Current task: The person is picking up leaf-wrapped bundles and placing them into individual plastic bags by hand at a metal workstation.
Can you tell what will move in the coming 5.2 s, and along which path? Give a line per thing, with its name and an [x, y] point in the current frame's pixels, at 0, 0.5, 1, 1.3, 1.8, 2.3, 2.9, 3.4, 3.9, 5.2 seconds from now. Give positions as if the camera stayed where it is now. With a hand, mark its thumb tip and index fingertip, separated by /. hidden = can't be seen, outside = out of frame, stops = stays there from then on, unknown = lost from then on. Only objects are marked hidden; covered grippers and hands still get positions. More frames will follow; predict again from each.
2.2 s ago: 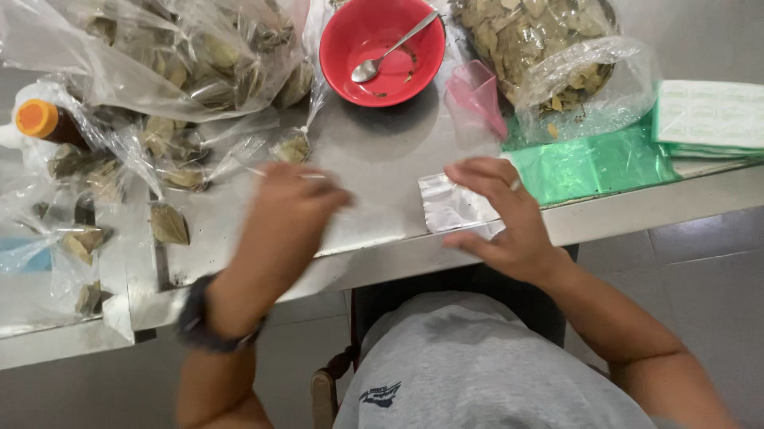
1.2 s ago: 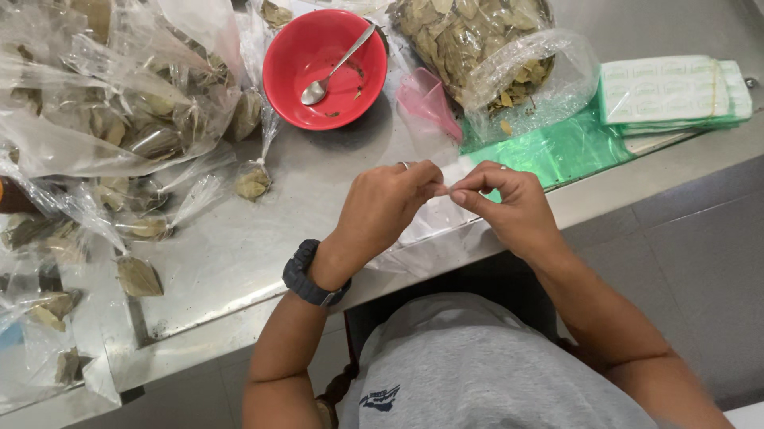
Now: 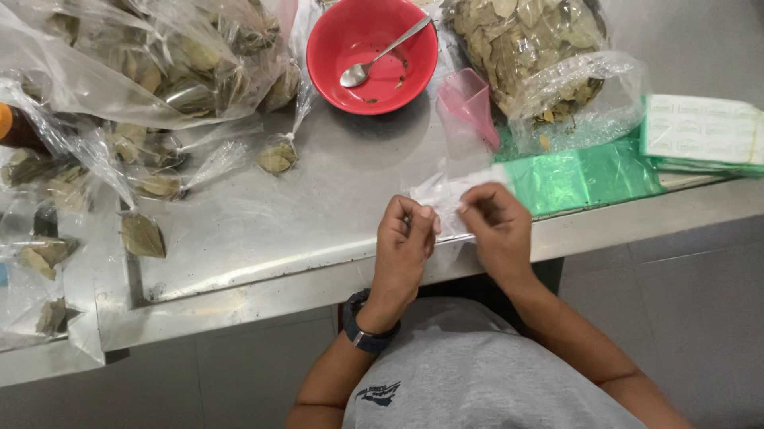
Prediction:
small clear plastic bag: [448, 222] [454, 225] [420, 218] [465, 206] [447, 189] [440, 199] [424, 194] [440, 189] [427, 173] [413, 169]
single dried bay leaf: [544, 142] [544, 142] [544, 142] [544, 142] hidden hidden [527, 155] [497, 167] hidden hidden
left hand: [427, 208]/[426, 218] [442, 246]/[435, 237] [423, 266]/[413, 262] [461, 199]/[455, 204] [491, 170]/[493, 171] [485, 168]/[487, 169] [486, 167]/[488, 168] [493, 163]/[497, 167] [486, 167]/[489, 171] [482, 165]/[485, 165]
right hand: [456, 211]/[462, 205] [468, 213]/[472, 205] [453, 244]/[462, 232] [508, 194]/[504, 180] [525, 171]/[524, 161] [532, 144]/[531, 138] [543, 158]/[543, 150] [503, 177]/[504, 164] [585, 101]/[584, 93] [522, 189]/[518, 176]

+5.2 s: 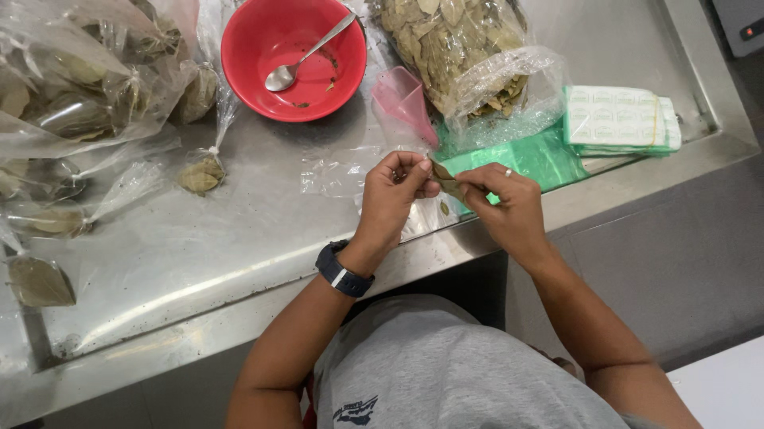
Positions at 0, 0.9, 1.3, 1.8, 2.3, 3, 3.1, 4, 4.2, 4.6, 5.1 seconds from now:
small clear plastic bag: [356, 173] [353, 185] [352, 175] [352, 152] [333, 215] [335, 244] [348, 245] [383, 278] [383, 273] [337, 194] [366, 214]
small bunch of dried bay leaves: [446, 180] [423, 157] hidden hidden hidden hidden hidden hidden hidden hidden hidden
tiny dried leaf piece: [444, 207] [444, 207] [422, 194] [386, 173] hidden hidden hidden hidden hidden hidden hidden
left hand: [425, 163]/[428, 163] [418, 151]/[422, 153] [422, 153]/[422, 155] [379, 184]/[377, 185] [328, 232]/[327, 231] [360, 224]/[344, 136] [364, 223]/[347, 137] [395, 225]/[413, 244] [382, 219]/[400, 245] [312, 165]/[349, 166] [337, 179]/[359, 182]
right hand: [466, 185]/[461, 173] [436, 162]/[430, 156] [448, 207]/[452, 201] [403, 158]/[407, 150] [355, 218]/[365, 209] [309, 192]/[300, 180] [313, 186]/[306, 170] [350, 153]/[371, 149] [361, 152]/[383, 141] [359, 216]/[358, 192] [362, 234]/[362, 202]

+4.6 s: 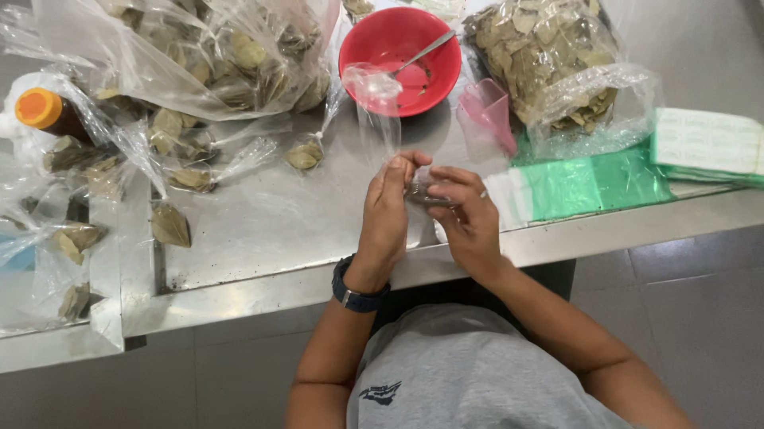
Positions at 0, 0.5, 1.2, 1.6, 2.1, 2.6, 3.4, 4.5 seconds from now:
small clear plastic bag: [415, 188] [437, 212] [419, 214] [391, 273] [422, 253] [413, 273] [433, 291] [440, 218]
left hand: [399, 160]/[429, 166] [416, 177]/[434, 183] [405, 179]/[419, 182] [413, 250]/[406, 264] [422, 246]/[412, 267] [423, 246]/[411, 268] [415, 298]/[419, 291] [438, 214]/[439, 203]
right hand: [430, 212]/[434, 188] [431, 228]/[436, 199] [468, 236]/[472, 229] [516, 209]/[510, 201] [510, 199]/[506, 181] [531, 172]/[541, 183] [467, 330]/[476, 309] [452, 256]/[445, 222]

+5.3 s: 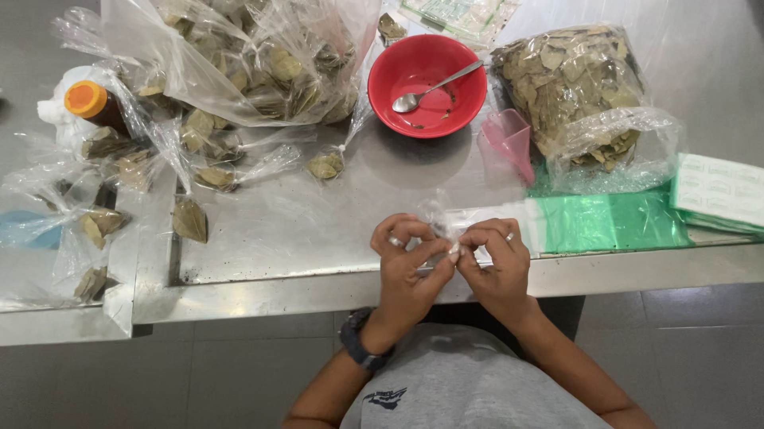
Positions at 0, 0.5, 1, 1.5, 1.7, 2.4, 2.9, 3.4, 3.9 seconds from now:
small clear plastic bag: [439, 229] [431, 246] [436, 235] [454, 244] [451, 249] [489, 286] [280, 176] [278, 188] [278, 188]
small clear plastic bag: [492, 224] [492, 224] [492, 224] [492, 224] [492, 224] [492, 224] [492, 224] [508, 231] [493, 234]
left hand: [450, 257]/[448, 249] [449, 253]/[444, 248] [440, 241]/[439, 244] [438, 239]/[439, 245] [458, 257]/[461, 239] [494, 294]/[491, 298] [286, 179]/[280, 164] [523, 229]/[509, 190] [530, 215]/[518, 198]
right hand: [463, 245]/[467, 240] [448, 249]/[448, 245] [443, 255]/[450, 256] [458, 270]/[462, 272] [452, 258]/[458, 252] [582, 255]/[578, 272] [567, 224]/[570, 218] [567, 214]/[571, 210] [523, 229]/[535, 193]

